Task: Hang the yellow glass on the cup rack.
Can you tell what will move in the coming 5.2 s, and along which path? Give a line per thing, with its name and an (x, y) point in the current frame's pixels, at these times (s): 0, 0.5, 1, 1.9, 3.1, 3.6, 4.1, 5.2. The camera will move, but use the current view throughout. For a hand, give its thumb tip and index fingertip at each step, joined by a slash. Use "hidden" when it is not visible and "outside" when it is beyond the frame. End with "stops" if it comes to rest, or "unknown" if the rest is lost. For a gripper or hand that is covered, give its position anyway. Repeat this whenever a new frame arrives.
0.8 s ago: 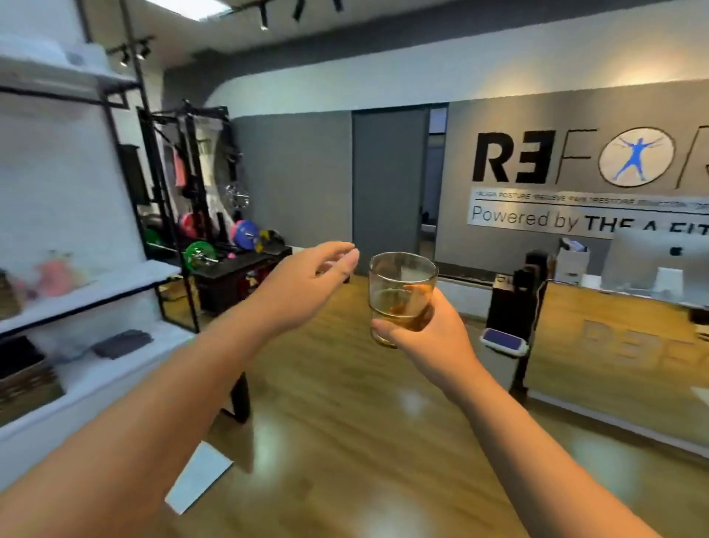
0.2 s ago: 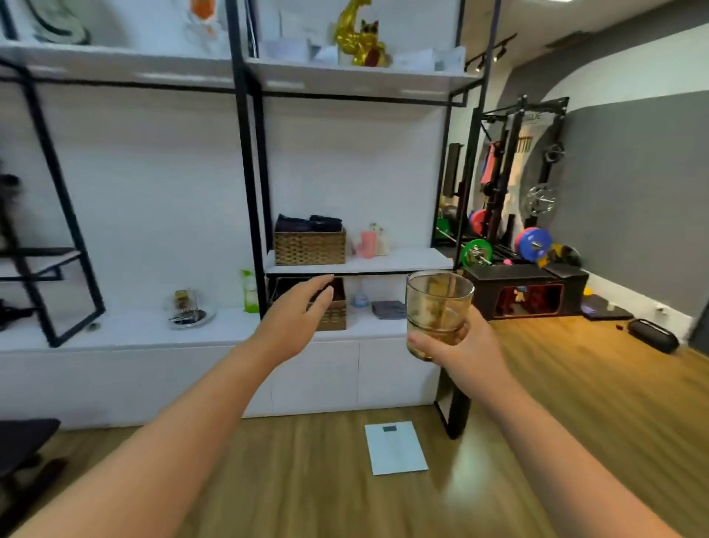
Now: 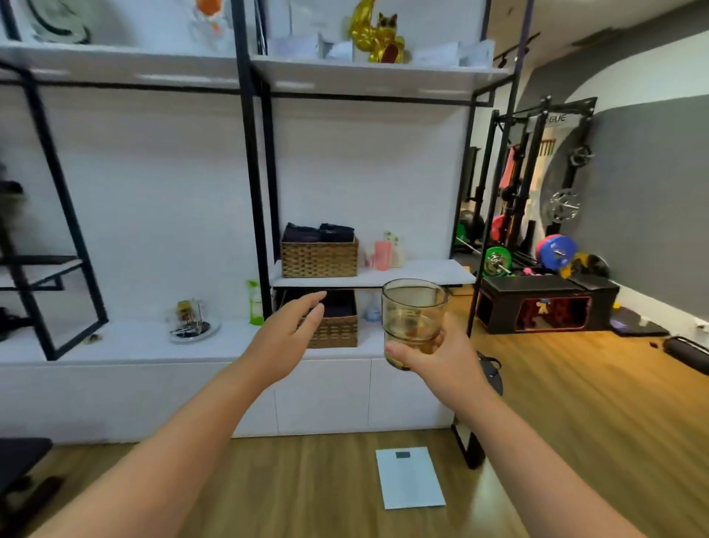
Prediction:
pale yellow drinking glass: (412, 322) (344, 252) (280, 229) (165, 203) (161, 206) (169, 218) (185, 273) (178, 312)
left hand: (320, 306)/(325, 289) (291, 255)/(294, 247) (241, 232)/(238, 226) (137, 196)/(135, 191) (162, 201)/(156, 186) (159, 209)/(161, 204) (171, 268)/(175, 269) (171, 310)/(173, 308)
right hand: (386, 347)/(408, 318) (329, 267)/(341, 250) (274, 242)/(278, 229) (156, 212)/(163, 204) (154, 215)/(165, 208) (178, 220)/(176, 222) (187, 270)/(190, 268) (173, 313)/(182, 300)

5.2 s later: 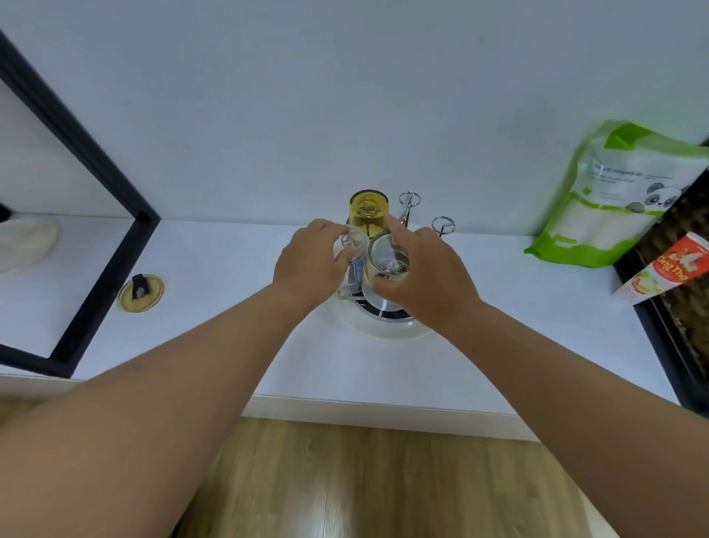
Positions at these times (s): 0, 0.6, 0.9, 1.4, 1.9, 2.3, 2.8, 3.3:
pale yellow drinking glass: (387, 264) (383, 281) (383, 284) (401, 283) (430, 276) (439, 273) stops
dark amber glass: (369, 214) (369, 214) (367, 217) (359, 225) (355, 237) (358, 246) (359, 253) (362, 256)
clear glass mug: (350, 261) (352, 262) (352, 262) (353, 274) (376, 290) (383, 292) (392, 292) (399, 293)
left hand: (350, 246)/(348, 230) (354, 248)/(347, 228) (353, 250)/(346, 231) (349, 241)/(348, 225) (367, 243)/(370, 223) (368, 252)/(369, 229) (382, 263)/(369, 238) (391, 265)/(373, 239)
right hand: (375, 275)/(388, 213) (369, 291)/(378, 244) (371, 291)/(379, 245) (395, 291)/(392, 240) (428, 287)/(426, 233) (414, 304)/(434, 233) (398, 308)/(425, 236) (410, 310)/(428, 235)

